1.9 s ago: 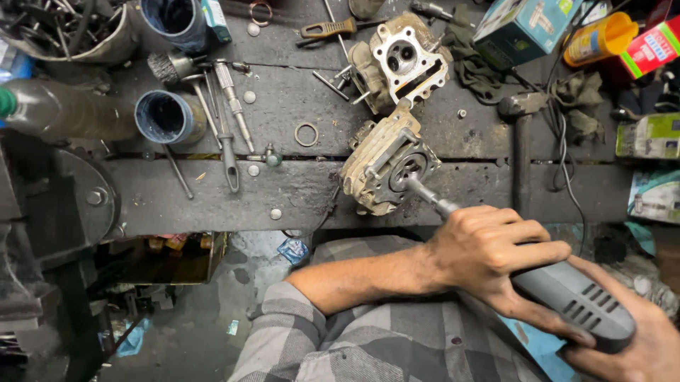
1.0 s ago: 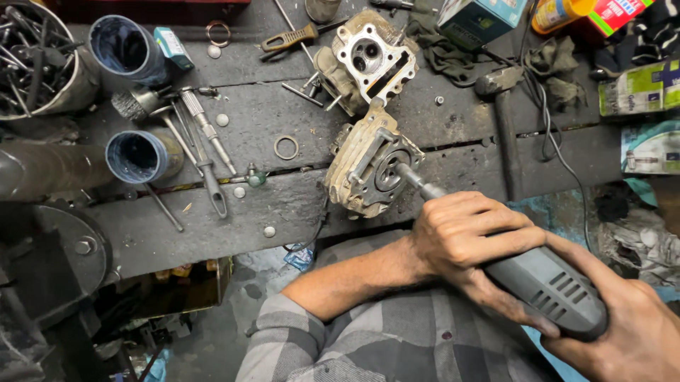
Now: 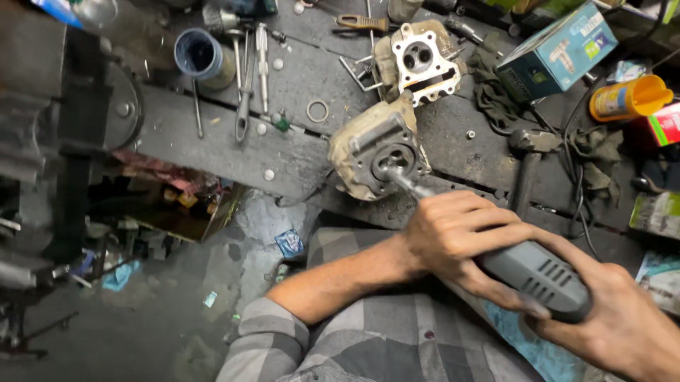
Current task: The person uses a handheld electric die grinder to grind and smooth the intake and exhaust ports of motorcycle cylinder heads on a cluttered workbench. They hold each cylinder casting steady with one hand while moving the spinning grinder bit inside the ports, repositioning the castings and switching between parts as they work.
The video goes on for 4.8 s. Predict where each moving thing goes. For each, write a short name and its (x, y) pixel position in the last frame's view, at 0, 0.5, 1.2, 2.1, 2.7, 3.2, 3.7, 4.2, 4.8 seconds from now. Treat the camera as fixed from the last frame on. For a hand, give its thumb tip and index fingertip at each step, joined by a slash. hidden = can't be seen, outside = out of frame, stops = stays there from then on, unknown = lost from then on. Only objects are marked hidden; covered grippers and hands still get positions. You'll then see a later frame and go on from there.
gray electric grinder: (515, 265) (519, 249) (496, 270) (473, 266) (469, 272) (475, 262) (475, 255) (468, 276) (453, 283)
left hand: (529, 298)/(526, 229) (542, 285)/(537, 230) (511, 304)/(517, 248) (395, 141)/(406, 107) (368, 117)/(390, 106) (336, 105)/(392, 108) (328, 99)/(392, 105) (332, 98)/(390, 105) (403, 130)/(414, 99)
right hand: (533, 321)/(531, 239) (540, 294)/(524, 216) (506, 321)/(500, 245) (493, 340)/(497, 274) (481, 347)/(489, 277) (502, 350)/(501, 252) (514, 339)/(503, 226) (490, 356)/(508, 274) (450, 347)/(476, 290)

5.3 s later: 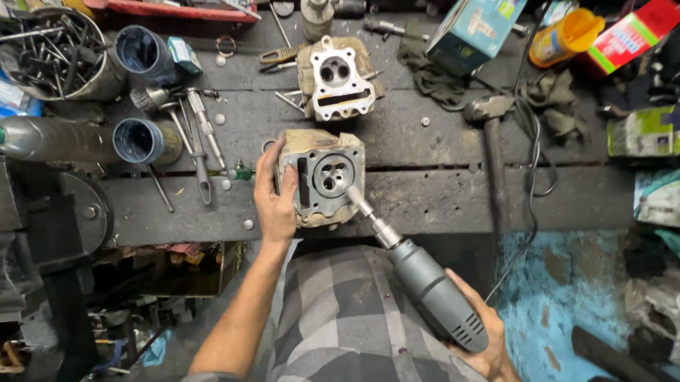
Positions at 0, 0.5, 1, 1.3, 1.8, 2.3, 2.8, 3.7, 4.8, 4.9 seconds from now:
gray electric grinder: (425, 282) (419, 272) (449, 278) (447, 270) (422, 260) (432, 265) (442, 252) (444, 259) stops
left hand: (292, 168)/(282, 141) (281, 196)/(255, 158) (446, 322)/(456, 261) (293, 211)/(296, 196) (281, 183)/(291, 160) (270, 187)/(293, 159) (264, 189)/(294, 157) (274, 172)/(296, 157) (268, 170)/(299, 154) (270, 169)/(300, 153)
right hand: (446, 344)/(454, 274) (427, 336)/(444, 268) (448, 324)/(459, 262) (462, 334)/(467, 263) (442, 324)/(447, 252) (454, 326)/(448, 253) (469, 316)/(461, 258) (475, 323)/(462, 289) (474, 321)/(457, 299) (476, 320)/(459, 300)

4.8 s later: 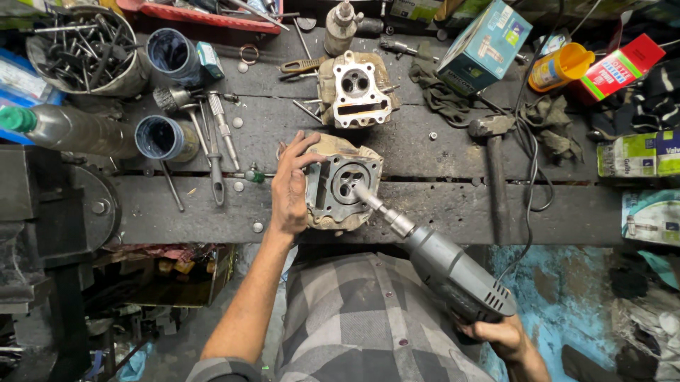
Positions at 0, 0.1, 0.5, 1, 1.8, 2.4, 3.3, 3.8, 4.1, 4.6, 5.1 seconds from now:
gray electric grinder: (448, 267) (450, 270) (438, 276) (447, 266) (439, 266) (434, 264) (443, 253) (474, 257) (480, 254) (474, 253) (475, 263)
left hand: (296, 168)/(322, 156) (297, 168)/(323, 156) (296, 166)/(322, 156) (319, 169)/(324, 155) (344, 152)/(353, 137) (299, 189)/(287, 164) (316, 229)/(322, 215) (488, 297)/(470, 240) (492, 292)/(470, 241) (485, 292)/(467, 236) (482, 301)/(468, 247)
right hand: (480, 328)/(462, 307) (481, 327)/(463, 308) (469, 336)/(453, 274) (473, 328)/(457, 290) (472, 330)/(458, 263) (468, 323)/(453, 255) (478, 316)/(462, 244) (501, 299)/(480, 237) (507, 294)/(481, 235) (501, 293)/(473, 234) (497, 303)/(478, 237)

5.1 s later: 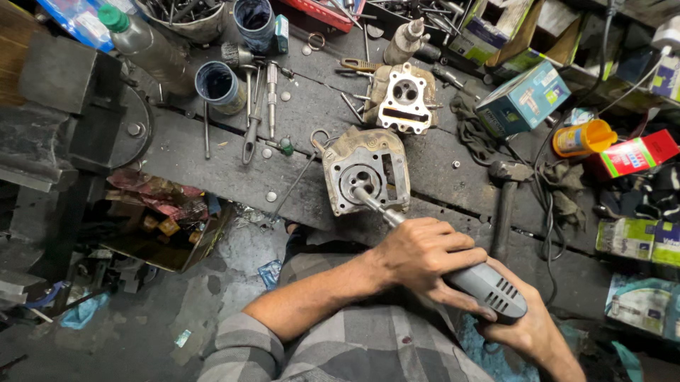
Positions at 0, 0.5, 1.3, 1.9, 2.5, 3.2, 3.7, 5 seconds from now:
gray electric grinder: (473, 279) (469, 273) (406, 293) (432, 306) (447, 288) (474, 280) (458, 293) (449, 311)
left hand: (476, 307)/(476, 254) (345, 151)/(342, 140) (325, 152)/(318, 129) (434, 339)/(430, 286) (462, 304)/(443, 273) (481, 277)/(467, 264) (462, 286)/(459, 271) (451, 302)/(454, 286)
right hand: (482, 327)/(478, 262) (494, 337)/(489, 274) (411, 331)/(428, 287) (421, 337)/(442, 291) (449, 316)/(456, 265) (472, 300)/(472, 247) (453, 314)/(455, 261) (443, 350)/(455, 284)

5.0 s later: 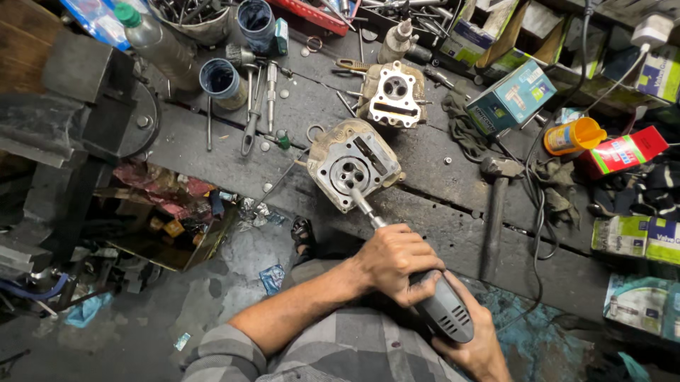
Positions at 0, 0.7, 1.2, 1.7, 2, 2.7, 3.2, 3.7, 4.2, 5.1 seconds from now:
gray electric grinder: (433, 295) (429, 288) (431, 284) (433, 290) (423, 287) (398, 290) (395, 286) stops
left hand: (433, 281)/(437, 267) (426, 272)/(430, 259) (426, 265)/(431, 255) (430, 275)/(434, 263) (419, 275)/(421, 263) (395, 279)/(403, 263) (388, 278)/(398, 263) (389, 283)/(400, 266) (385, 270)/(395, 256) (388, 274)/(398, 259)
right hand: (430, 337)/(443, 272) (428, 330)/(441, 265) (431, 327)/(445, 262) (438, 331)/(444, 267) (422, 326)/(433, 264) (384, 312)/(416, 264) (383, 309)/(415, 262) (378, 313)/(414, 266) (377, 304)/(407, 260) (384, 310)/(413, 265)

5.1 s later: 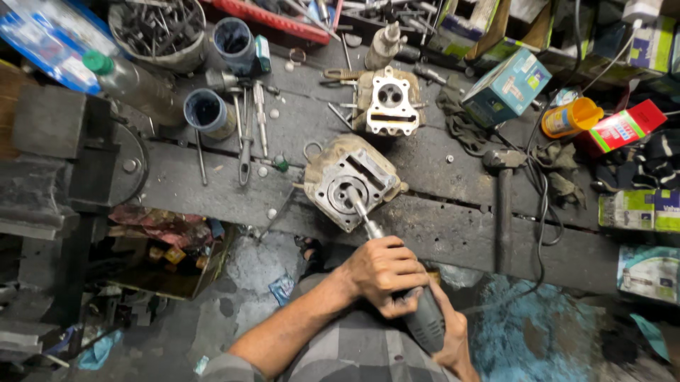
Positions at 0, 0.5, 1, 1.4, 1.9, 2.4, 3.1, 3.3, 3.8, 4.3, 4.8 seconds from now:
gray electric grinder: (419, 308) (420, 307) (421, 304) (418, 301) (420, 302) (418, 287) (482, 290) (456, 281) (452, 249) (481, 256) (469, 253)
left hand: (415, 296)/(424, 280) (419, 297)/(427, 279) (416, 293)/(424, 275) (414, 290)/(423, 274) (412, 284)/(421, 274) (362, 231)/(348, 215) (363, 181)/(333, 150) (362, 182)/(335, 155) (353, 171)/(332, 154) stops
right hand: (411, 325)/(434, 276) (414, 321)/(435, 275) (410, 322)/(433, 273) (408, 321)/(431, 269) (422, 331)/(436, 269) (421, 333)/(445, 276) (486, 350)/(502, 294) (468, 338)/(480, 280) (493, 305)/(472, 237) (523, 311)/(498, 244) (514, 307)/(484, 242)

